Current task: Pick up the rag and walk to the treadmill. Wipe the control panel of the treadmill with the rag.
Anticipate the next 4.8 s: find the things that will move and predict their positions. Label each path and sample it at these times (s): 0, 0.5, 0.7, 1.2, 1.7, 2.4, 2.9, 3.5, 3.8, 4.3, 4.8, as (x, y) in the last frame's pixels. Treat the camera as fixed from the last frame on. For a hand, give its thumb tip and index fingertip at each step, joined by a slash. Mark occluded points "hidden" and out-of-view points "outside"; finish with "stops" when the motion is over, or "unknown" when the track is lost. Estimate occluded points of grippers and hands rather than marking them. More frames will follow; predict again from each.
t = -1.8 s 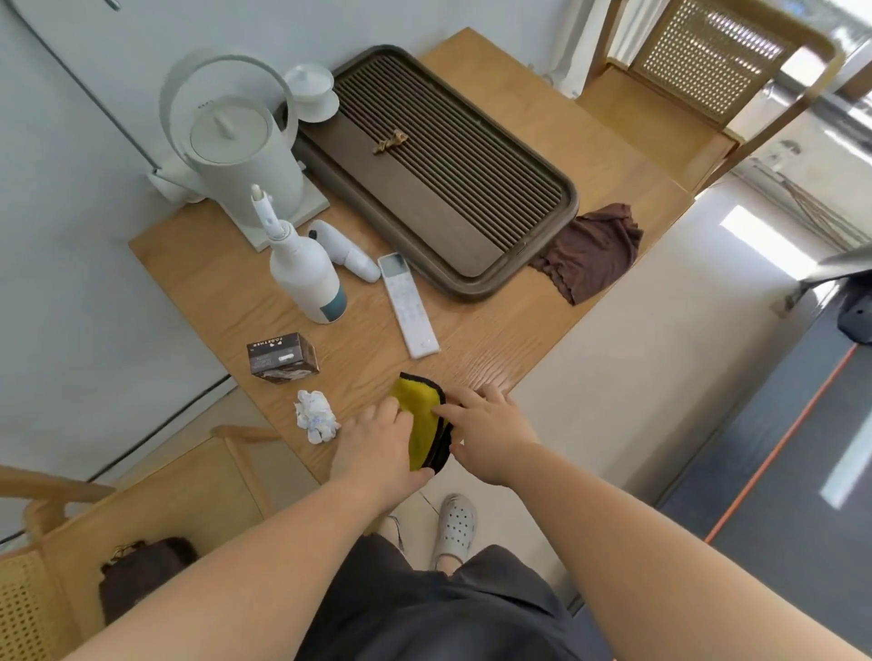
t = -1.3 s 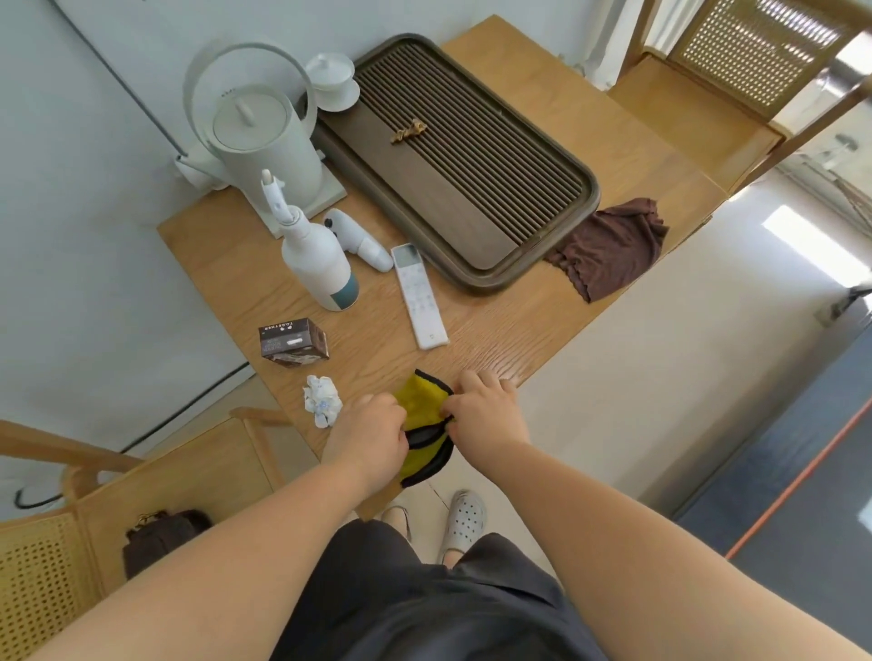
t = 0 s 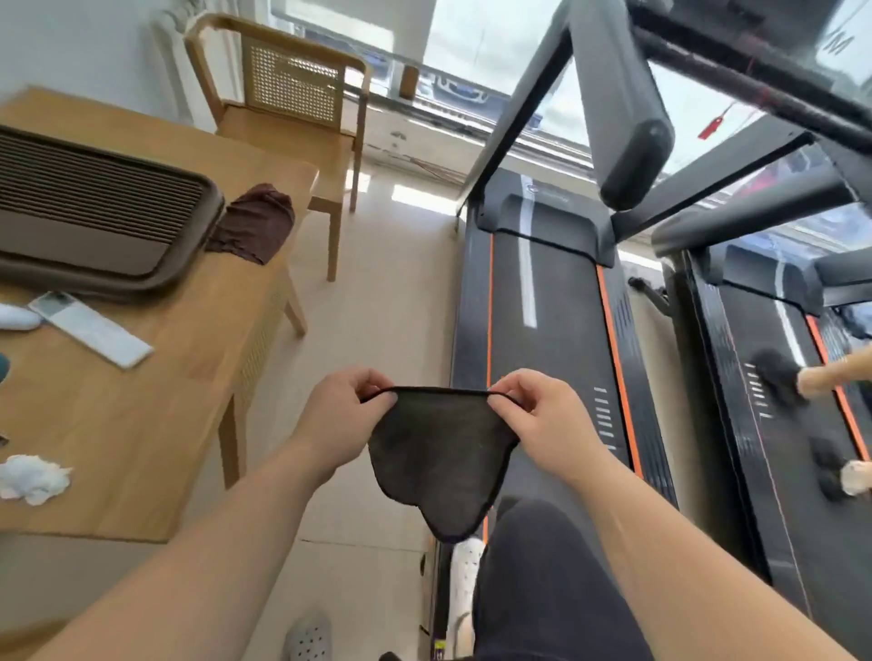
gray and yellow rag: (444, 455) (598, 393) (689, 355) (821, 208) (781, 92) (812, 34) (819, 37) (794, 56) (781, 56) (802, 60) (803, 68)
left hand: (390, 399)/(397, 400) (559, 379)/(572, 378) (655, 338)/(668, 338) (779, 183)/(792, 183) (753, 70)/(761, 67) (806, 3)/outside (802, 9)/(812, 5) (752, 27)/(736, 24) (749, 29)/(727, 25) (748, 37)/(724, 31) (746, 36)/(721, 33)
right hand: (491, 402)/(492, 405) (636, 382)/(638, 382) (713, 347)/(714, 348) (842, 204)/(855, 198) (804, 101)/(807, 96) (832, 21)/(834, 18) outside (784, 28)/(796, 38) (758, 39)/(764, 25) (776, 47)/(785, 36) (783, 82)/(772, 58)

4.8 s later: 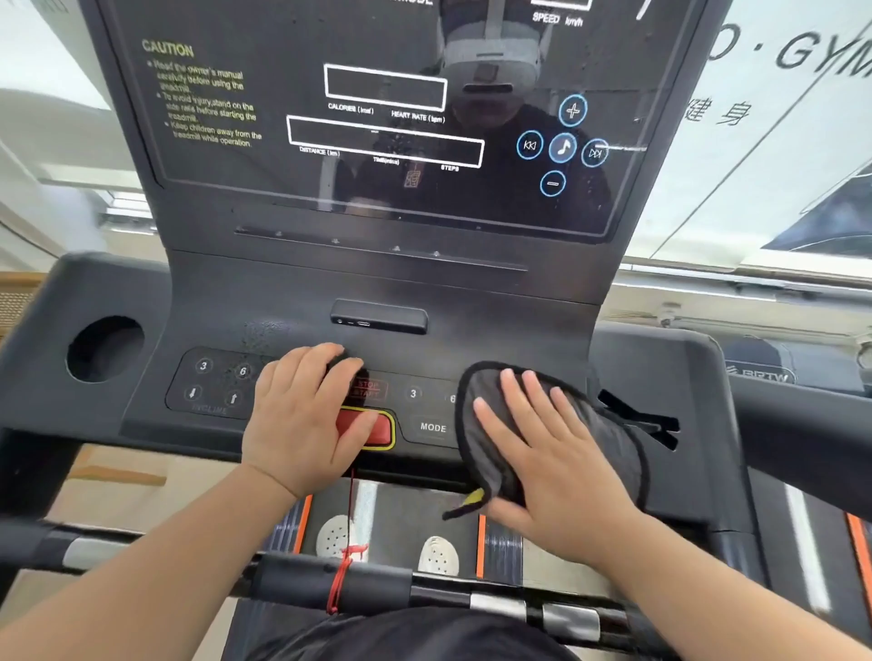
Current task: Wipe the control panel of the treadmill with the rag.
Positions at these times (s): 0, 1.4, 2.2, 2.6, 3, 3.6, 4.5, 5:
gray and yellow rag: (548, 439) (563, 435) (553, 416) (513, 441) (516, 410) (502, 433) (324, 421) (260, 412)
left hand: (368, 409)/(347, 370) (369, 402)/(344, 384) (372, 400)/(344, 383) (371, 401)/(343, 381) (369, 406)/(348, 385) (187, 398)/(188, 366) (118, 375)/(129, 327) (99, 369)/(117, 321)
right hand: (478, 497)/(483, 402) (491, 453)/(516, 378) (471, 391)/(521, 325) (436, 493)/(450, 402) (430, 390)/(484, 326) (439, 392)/(499, 349) (219, 381)/(338, 345) (186, 454)/(225, 378)

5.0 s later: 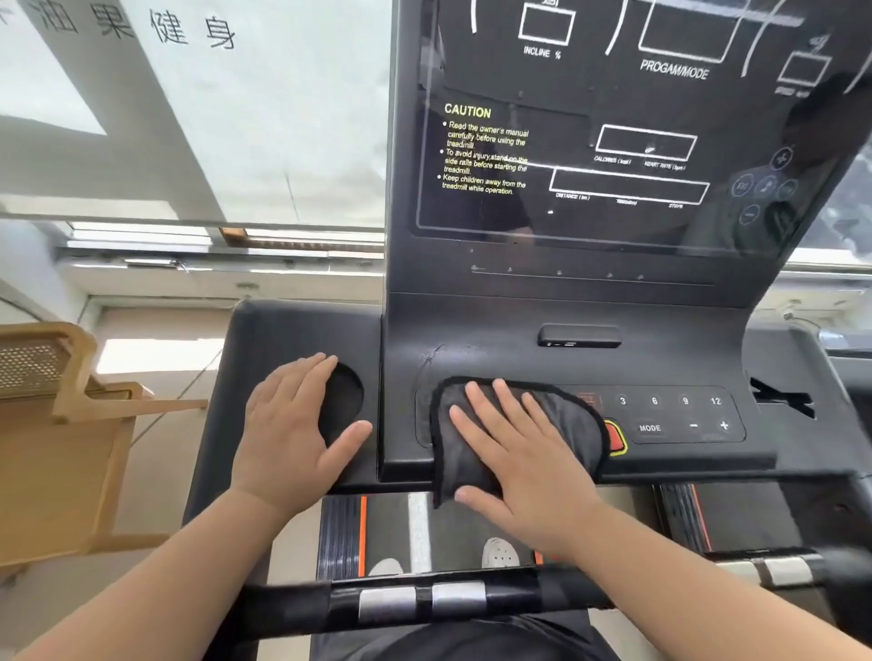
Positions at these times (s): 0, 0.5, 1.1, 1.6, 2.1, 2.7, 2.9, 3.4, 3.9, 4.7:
gray and yellow rag: (515, 436) (475, 417) (466, 396) (507, 412) (482, 388) (481, 411) (492, 396) (477, 410) (437, 399) (492, 433)
left hand: (361, 417)/(333, 367) (340, 401)/(331, 373) (339, 401)/(327, 379) (344, 400)/(324, 373) (342, 399)/(328, 375) (337, 399)/(323, 377) stops
right hand: (455, 487)/(455, 409) (386, 422)/(399, 348) (391, 376)/(437, 304) (442, 420)/(440, 349) (434, 429)/(478, 352) (448, 471)/(432, 395) (442, 410)/(456, 336) (433, 468)/(413, 413) (373, 445)/(370, 379) (452, 472)/(450, 410)

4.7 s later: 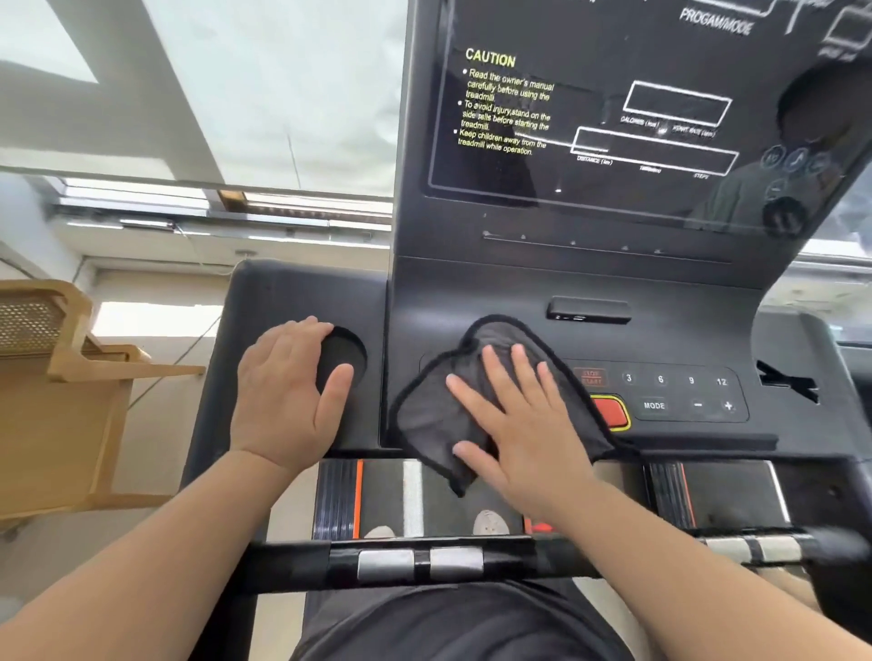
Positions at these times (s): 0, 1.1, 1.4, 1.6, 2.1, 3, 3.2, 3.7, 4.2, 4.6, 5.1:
gray and yellow rag: (496, 403) (459, 367) (530, 382) (515, 367) (464, 300) (528, 165) (543, 74) (513, 85) outside outside outside
left hand: (338, 362)/(327, 334) (344, 357)/(327, 333) (350, 357)/(329, 326) (361, 344)/(330, 321) (383, 279)/(359, 247) (395, 83)/(399, 70) (383, 42)/(420, 31) (383, 29)/(432, 59) (373, 1)/(415, 14) (377, 1)/outside outside
right hand: (455, 440)/(454, 379) (409, 411)/(403, 336) (494, 423)/(482, 351) (458, 399)/(450, 321) (419, 332)/(413, 260) (458, 234)/(475, 123) (481, 158)/(476, 27) (457, 160)/(460, 39) outside (452, 20)/outside outside

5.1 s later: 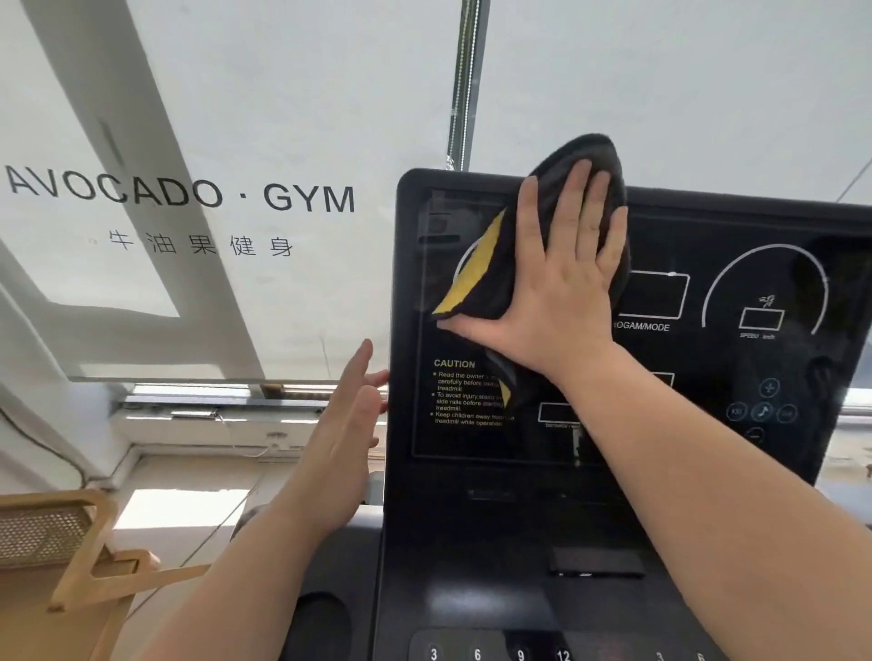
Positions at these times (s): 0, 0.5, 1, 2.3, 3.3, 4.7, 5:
gray and yellow rag: (541, 262) (498, 414) (523, 246) (510, 428) (640, 446) (643, 366) (751, 320)
left hand: (367, 387)/(373, 333) (378, 389)/(391, 348) (347, 381)/(398, 349) (386, 426)/(387, 382) (541, 483)/(457, 404) (569, 490)/(516, 406) (568, 486)/(518, 405)
right hand: (439, 316)/(533, 184) (436, 454)/(433, 365) (436, 312)/(496, 173) (447, 453)/(458, 365) (589, 477)/(571, 408) (573, 390)/(593, 301) (669, 335)/(739, 250)

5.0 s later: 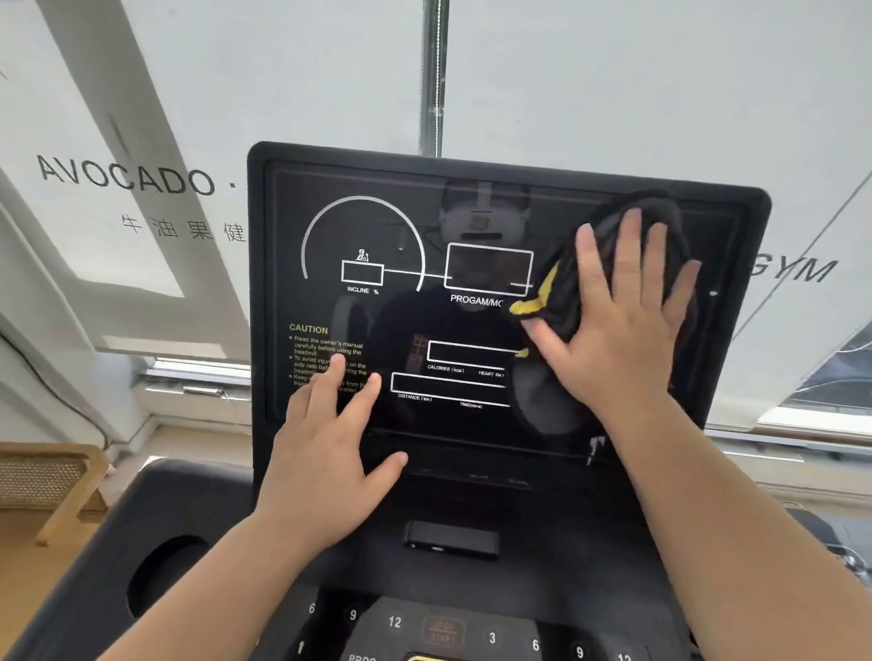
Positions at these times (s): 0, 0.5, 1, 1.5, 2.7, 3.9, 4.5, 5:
gray and yellow rag: (605, 303) (513, 312) (479, 310) (561, 255) (608, 285) (665, 327) (684, 286) (674, 356)
left hand: (404, 454)/(374, 375) (400, 458)/(372, 377) (395, 458)/(373, 379) (394, 454)/(374, 375) (490, 456)/(463, 376) (486, 458)/(467, 377) (482, 460)/(464, 380) (478, 461)/(464, 381)
right hand: (530, 315)/(592, 230) (461, 336)/(442, 254) (418, 327)/(428, 240) (488, 239)/(567, 166) (534, 284)/(601, 200) (593, 350)/(630, 257) (614, 305)/(663, 209) (610, 388)/(599, 299)

